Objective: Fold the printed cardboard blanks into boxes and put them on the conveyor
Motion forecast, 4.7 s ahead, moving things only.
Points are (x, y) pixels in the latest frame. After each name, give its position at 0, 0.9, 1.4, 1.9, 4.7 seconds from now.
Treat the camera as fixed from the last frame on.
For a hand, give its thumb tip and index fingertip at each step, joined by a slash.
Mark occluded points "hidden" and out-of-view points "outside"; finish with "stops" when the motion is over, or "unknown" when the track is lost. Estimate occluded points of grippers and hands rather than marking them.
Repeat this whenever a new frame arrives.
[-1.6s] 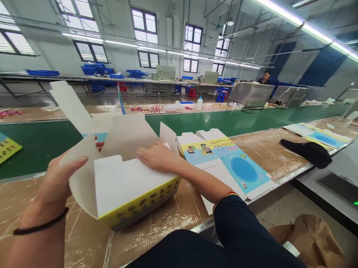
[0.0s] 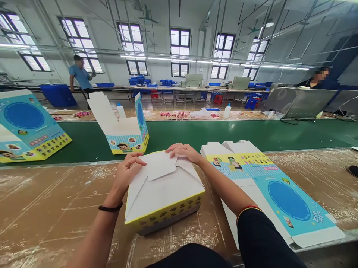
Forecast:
printed blue and yellow cardboard box: (163, 190) (168, 187) (165, 189) (139, 209) (166, 141)
printed blue and yellow cardboard box: (266, 192) (266, 192) (266, 192) (266, 192) (232, 183)
left hand: (144, 162)/(142, 167) (158, 174)/(156, 153) (159, 170)/(155, 152) (123, 177)/(121, 165) (191, 187)/(188, 179)
right hand: (172, 155)/(169, 159) (173, 170)/(161, 152) unknown

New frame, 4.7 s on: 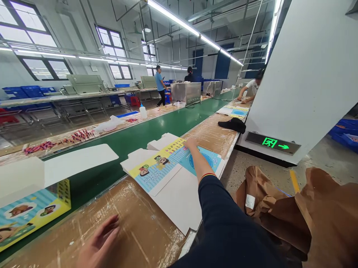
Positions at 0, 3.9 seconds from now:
printed blue and yellow cardboard box: (176, 173) outside
right hand: (183, 143)/(188, 140) (33, 267)/outside

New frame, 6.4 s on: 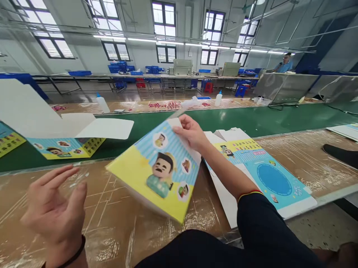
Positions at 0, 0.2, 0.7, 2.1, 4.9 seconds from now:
printed blue and yellow cardboard box: (159, 165) (166, 127) (147, 126) (132, 127) (50, 140)
printed blue and yellow cardboard box: (255, 173) (255, 173) (255, 173) (254, 177) (122, 153)
right hand: (170, 131)/(174, 129) (151, 126)/(154, 126) (142, 131)/(143, 126) (242, 150)/(243, 150) (154, 142)/(146, 144)

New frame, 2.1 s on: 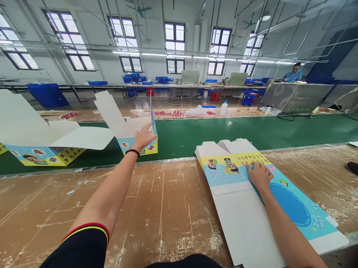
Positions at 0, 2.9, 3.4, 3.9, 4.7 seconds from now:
printed blue and yellow cardboard box: (136, 134) (40, 151) stops
printed blue and yellow cardboard box: (263, 197) (107, 165) (102, 173) (135, 182) (151, 182)
right hand: (249, 164)/(251, 163) (148, 157)/(140, 158) (124, 216)/(132, 155) (167, 154)/(163, 135) (155, 178)/(156, 177)

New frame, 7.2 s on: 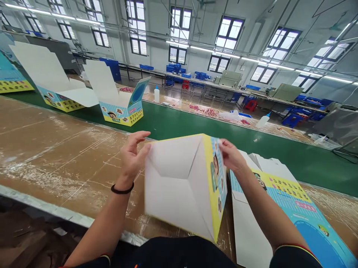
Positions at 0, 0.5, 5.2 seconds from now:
printed blue and yellow cardboard box: (185, 186) (207, 110) (149, 112)
printed blue and yellow cardboard box: (285, 216) (285, 216) (191, 163)
left hand: (149, 143)/(148, 135) (162, 159)/(163, 155) (164, 138)/(172, 134)
right hand: (216, 144)/(217, 145) (193, 122)/(189, 122) (200, 159)/(194, 159)

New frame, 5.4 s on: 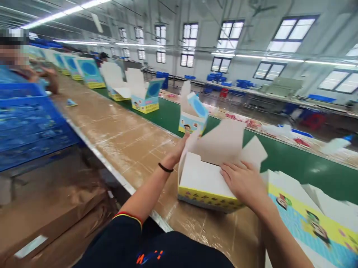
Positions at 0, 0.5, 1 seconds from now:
printed blue and yellow cardboard box: (215, 171) (211, 170) (207, 176)
left hand: (198, 134)/(203, 139) (202, 150)/(197, 140) (195, 144)/(196, 145)
right hand: (223, 169)/(220, 169) (263, 156)/(256, 143) (227, 156)/(223, 151)

